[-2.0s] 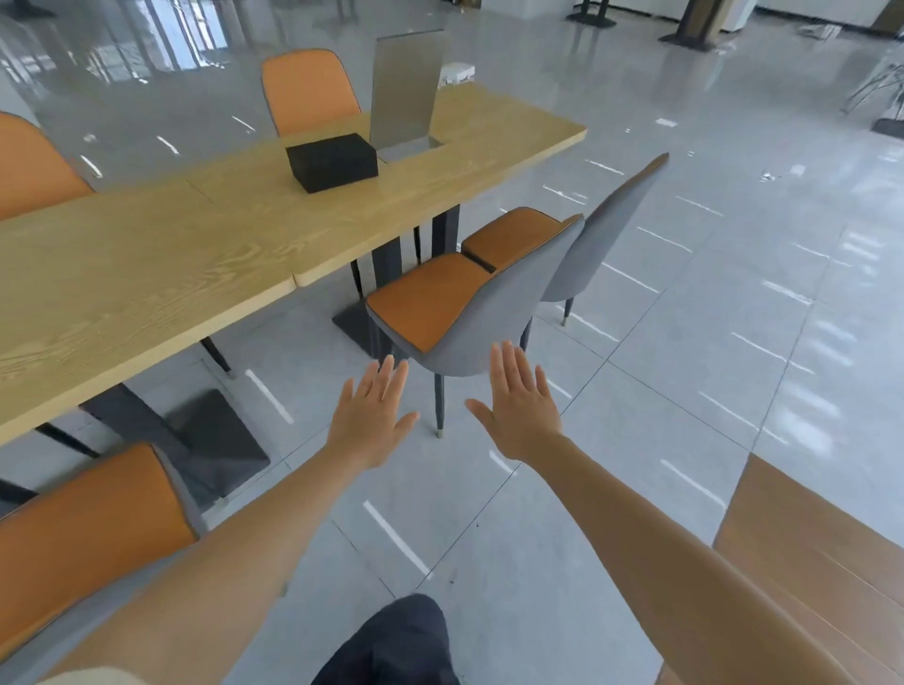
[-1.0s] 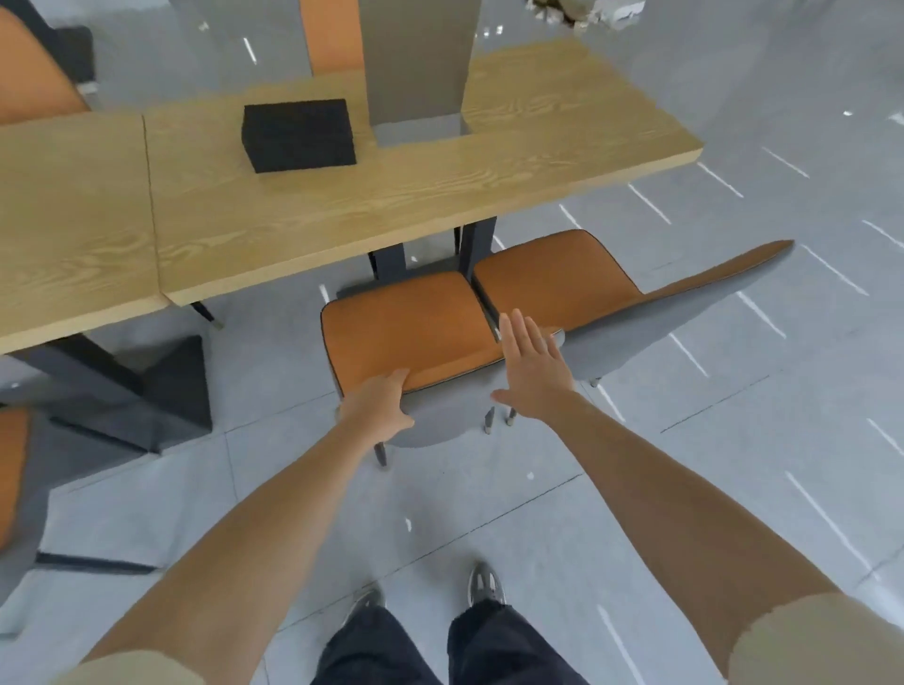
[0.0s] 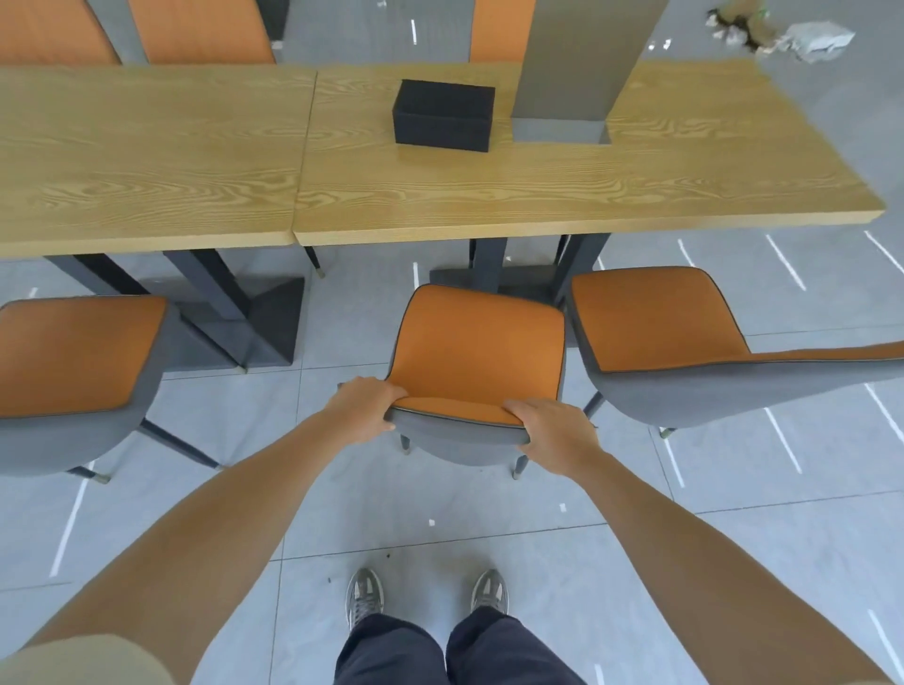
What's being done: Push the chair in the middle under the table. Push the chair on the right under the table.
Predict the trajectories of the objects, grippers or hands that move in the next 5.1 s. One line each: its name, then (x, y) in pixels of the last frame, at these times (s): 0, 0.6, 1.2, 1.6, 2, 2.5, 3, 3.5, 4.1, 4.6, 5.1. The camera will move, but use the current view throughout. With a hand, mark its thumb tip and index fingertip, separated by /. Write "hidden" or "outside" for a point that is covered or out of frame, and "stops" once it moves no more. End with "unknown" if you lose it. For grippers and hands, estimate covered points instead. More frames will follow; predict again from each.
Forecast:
orange and gray chair: (473, 374) (359, 384) (342, 376) (334, 371) (331, 376) (327, 377) (323, 375) (327, 364) stops
left hand: (390, 418)/(403, 404) (208, 450)/(230, 426) (161, 436)/(193, 418) (139, 430)/(166, 415) (144, 437)/(170, 416) (144, 428)/(176, 389) (125, 430)/(159, 391) (295, 417)/(287, 351) (686, 383)/(694, 322) (818, 382)/(822, 314) (780, 375)/(777, 348)
right hand: (520, 428)/(496, 400) (335, 433)/(316, 401) (296, 425)/(280, 391) (272, 423)/(259, 385) (276, 436)/(262, 398) (277, 425)/(262, 389) (262, 426)/(262, 386) (363, 411)/(384, 353) (759, 399)/(818, 345) (876, 379)/outside (899, 371)/(886, 327)

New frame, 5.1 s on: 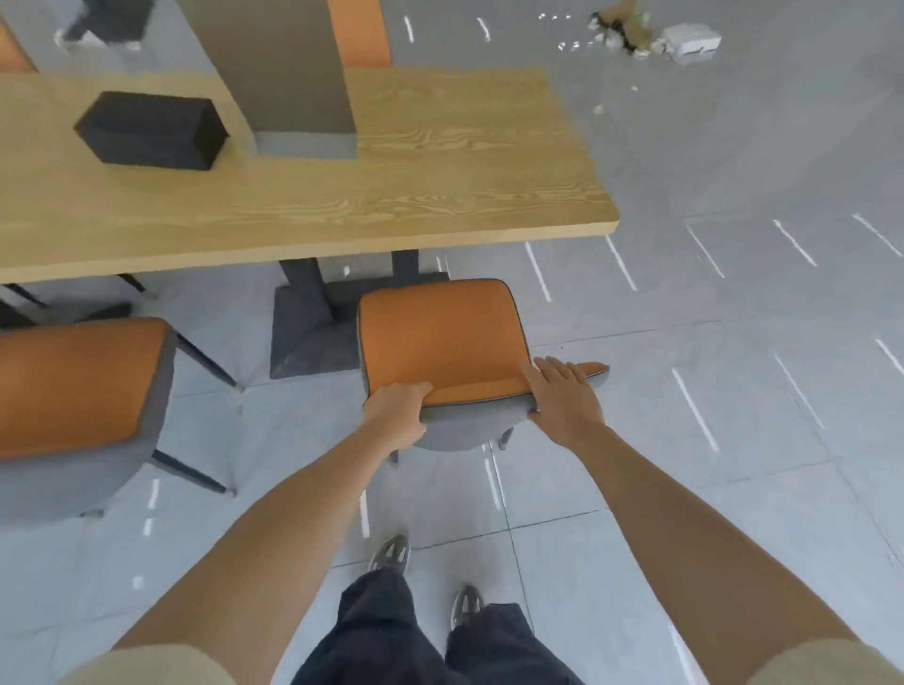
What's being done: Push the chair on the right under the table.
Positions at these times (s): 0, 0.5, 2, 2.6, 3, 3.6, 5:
orange and gray chair: (449, 364) (443, 382) (360, 380) (347, 368) stops
left hand: (414, 418)/(429, 385) (389, 463)/(401, 453) (242, 446)/(254, 403) (327, 421)/(311, 358) (493, 335)/(480, 282) (633, 199)/(615, 166) outside
right hand: (527, 406)/(524, 358) (523, 447)/(505, 419) (416, 428)/(404, 381) (401, 416)/(416, 365) (542, 355)/(562, 302) (660, 213)/(679, 183) outside

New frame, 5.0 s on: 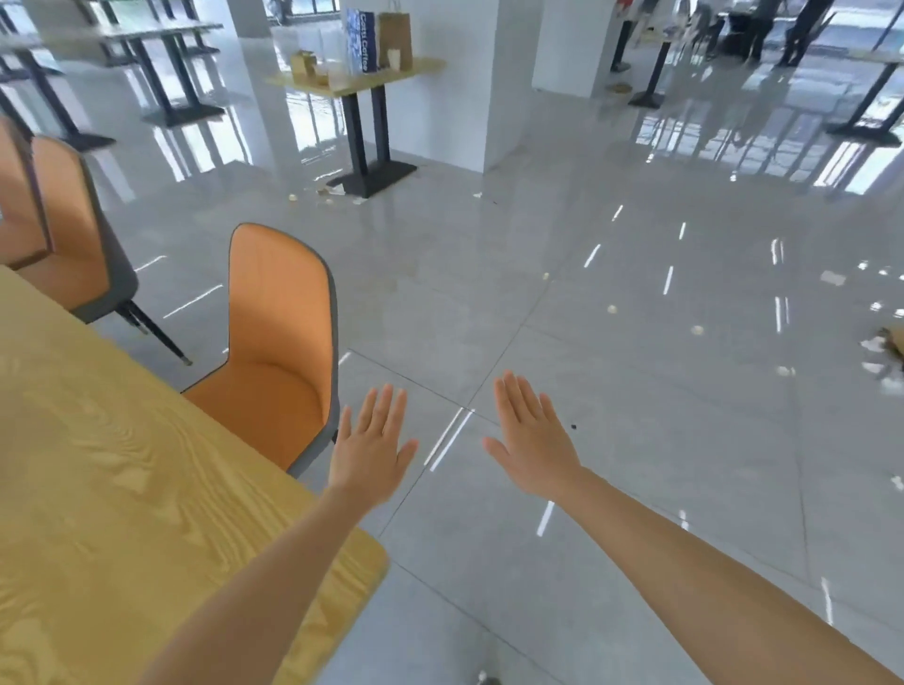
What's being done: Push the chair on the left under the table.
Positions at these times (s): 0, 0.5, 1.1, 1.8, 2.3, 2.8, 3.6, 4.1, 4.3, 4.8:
orange and gray chair: (73, 247) (73, 247) (73, 247) (73, 247) (73, 247) (73, 247) (73, 247) (73, 247) (73, 247) (54, 232)
left hand: (420, 427)/(396, 383) (410, 275)/(386, 248) (315, 231)/(283, 217) (245, 226)/(211, 227) (275, 216)/(251, 235) (207, 219)/(176, 223) (113, 144)/(82, 141) (76, 145)/(39, 140) (81, 162)/(48, 162) (80, 171)/(70, 175)
right hand: (484, 430)/(501, 371) (461, 265)/(458, 227) (346, 208)/(325, 180) (243, 202)/(203, 190) (257, 210)/(219, 208) (206, 204)/(164, 198) (113, 130)/(84, 114) (75, 137)/(40, 117) (66, 145)/(26, 127) (74, 158)/(56, 161)

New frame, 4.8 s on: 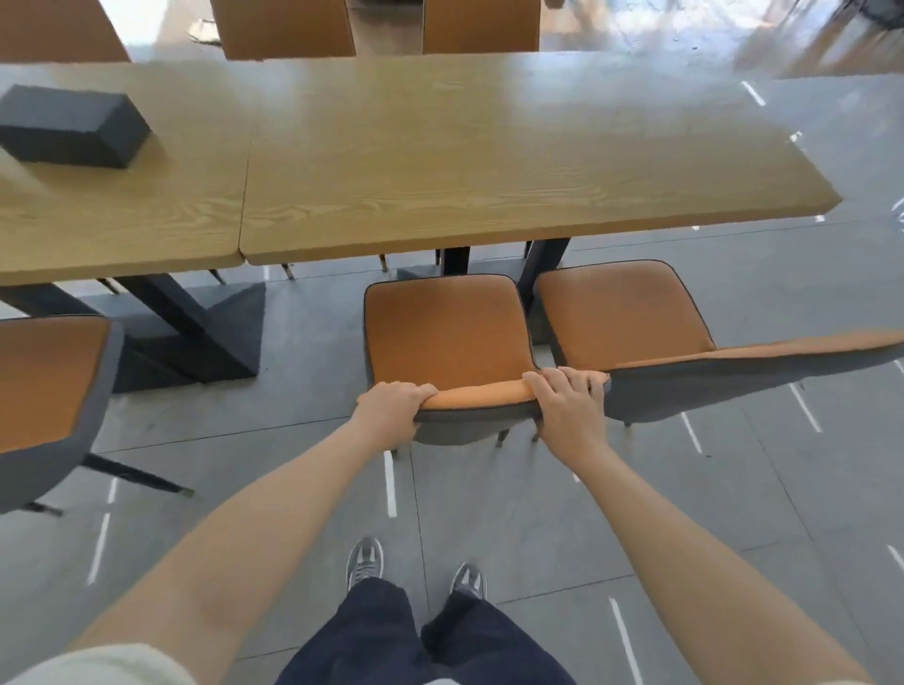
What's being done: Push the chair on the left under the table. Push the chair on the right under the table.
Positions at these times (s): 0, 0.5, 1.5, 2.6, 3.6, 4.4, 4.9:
orange and gray chair: (452, 360) (432, 379) (291, 391) (273, 389) stops
orange and gray chair: (650, 339) (650, 339) (650, 339) (650, 339) (625, 340) (608, 360) (554, 366)
left hand: (414, 415)/(436, 399) (338, 443)/(368, 426) (72, 489)/(114, 454) (538, 423)/(537, 350) (759, 371)/(763, 348) (739, 403)/(732, 395) (645, 415)/(649, 399)
right hand: (557, 439)/(536, 400) (513, 478)/(488, 443) (240, 463)/(214, 438) (591, 417)/(651, 364) (855, 359)/(896, 298) (839, 398)/(807, 371) (745, 404)/(717, 379)

